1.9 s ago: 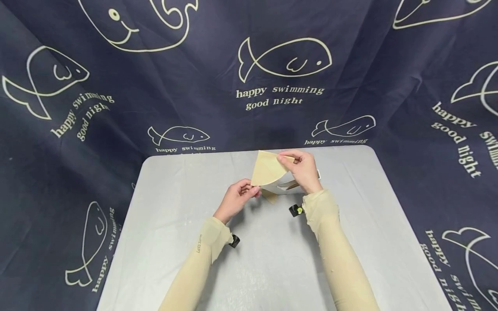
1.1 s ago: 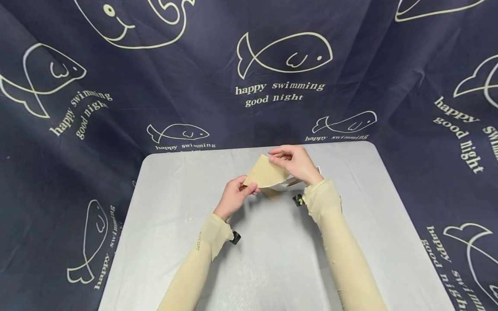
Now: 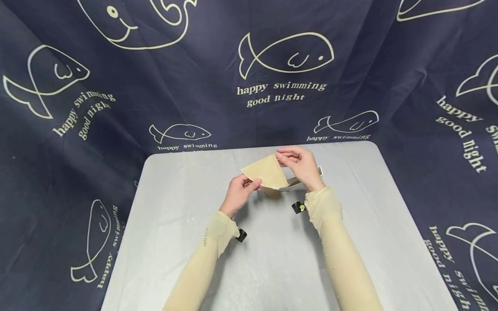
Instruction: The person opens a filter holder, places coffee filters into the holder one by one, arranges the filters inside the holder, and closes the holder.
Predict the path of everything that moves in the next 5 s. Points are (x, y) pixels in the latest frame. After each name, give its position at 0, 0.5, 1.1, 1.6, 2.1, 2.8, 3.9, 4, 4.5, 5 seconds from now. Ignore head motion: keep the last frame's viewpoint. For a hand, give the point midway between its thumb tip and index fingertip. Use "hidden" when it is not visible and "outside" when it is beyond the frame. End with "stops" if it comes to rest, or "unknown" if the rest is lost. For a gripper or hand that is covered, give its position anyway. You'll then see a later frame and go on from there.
brown paper coffee filter: (266, 172) (272, 166) (266, 169) (270, 177) (273, 167) (272, 175) (271, 167) (271, 167) (277, 167) (291, 168)
left hand: (266, 181) (267, 181) (269, 181) (269, 186) (271, 183) (269, 186) (262, 173) (262, 173) (268, 172) (283, 172)
right hand: (282, 154) (283, 156) (280, 157) (278, 162) (287, 156) (280, 161) (294, 157) (306, 153) (326, 170) (318, 178)

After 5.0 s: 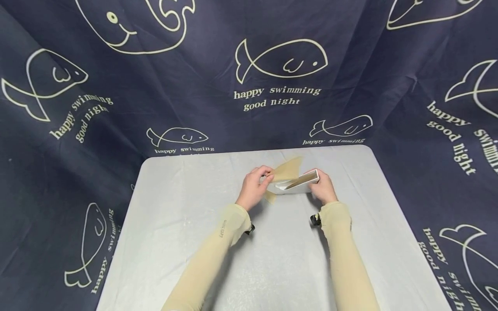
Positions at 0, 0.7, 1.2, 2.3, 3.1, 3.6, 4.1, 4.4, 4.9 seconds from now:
brown paper coffee filter: (287, 170) (303, 175) (304, 177) (304, 179) (304, 179) hidden hidden hidden hidden
brown paper coffee filter: (270, 197) (270, 197) (270, 197) (270, 197) (270, 197) (270, 197) (270, 197) (270, 197) (264, 186)
left hand: (279, 175) (297, 178) (299, 182) (295, 184) (296, 187) (292, 185) (254, 170) (251, 180) (262, 184)

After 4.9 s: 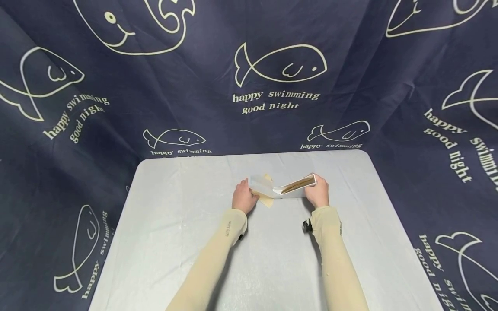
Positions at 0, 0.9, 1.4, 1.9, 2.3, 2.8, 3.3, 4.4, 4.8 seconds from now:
brown paper coffee filter: (263, 193) (261, 191) (242, 187) (230, 181) (234, 175) (235, 176) (238, 178) (255, 173) (254, 177)
left hand: (259, 188) (254, 188) (237, 186) (224, 181) (227, 176) (229, 175) (232, 176) (257, 186) (255, 187)
right hand: (312, 185) (312, 185) (312, 186) (312, 186) (312, 185) (317, 181) (310, 166) (270, 164) (271, 161)

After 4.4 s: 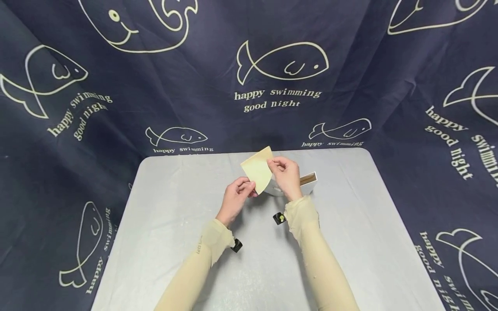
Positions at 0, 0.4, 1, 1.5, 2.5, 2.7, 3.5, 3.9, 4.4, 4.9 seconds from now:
brown paper coffee filter: (258, 168) (256, 172) (260, 172) (260, 170) (260, 169) (258, 171) (264, 171) (259, 173) (261, 180) (267, 169)

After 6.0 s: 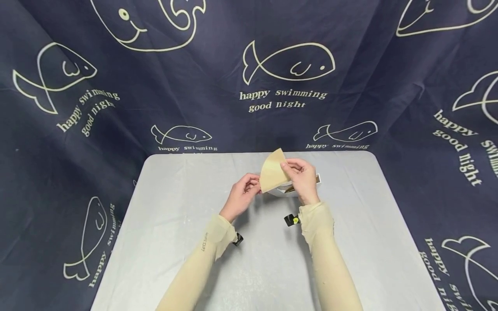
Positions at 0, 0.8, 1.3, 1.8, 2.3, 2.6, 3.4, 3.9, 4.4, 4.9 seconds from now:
brown paper coffee filter: (273, 172) (267, 172) (273, 169) (287, 171) (295, 176) (294, 178) (294, 181) stops
left hand: (266, 183) (263, 179) (269, 177) (280, 178) (287, 178) (288, 179) (289, 184) (289, 188) stops
right hand: (286, 162) (320, 160) (323, 181) (316, 186) (307, 186) stops

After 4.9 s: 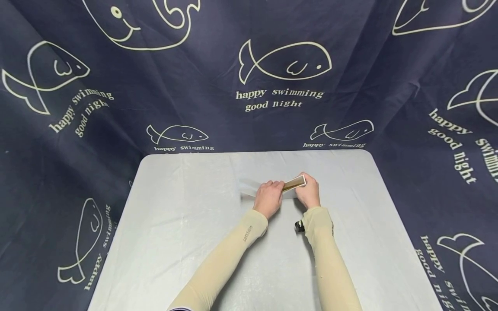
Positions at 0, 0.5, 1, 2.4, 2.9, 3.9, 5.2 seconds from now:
white filter holder with translucent lid: (288, 188) (285, 189) (285, 189) (287, 188) (287, 188) (287, 188) (262, 190)
left hand: (287, 190) (266, 185) (254, 184) (284, 182) (292, 183) (282, 189) (258, 190)
right hand: (303, 186) (303, 187) (302, 187) (304, 186) (303, 186) (304, 186) (278, 188)

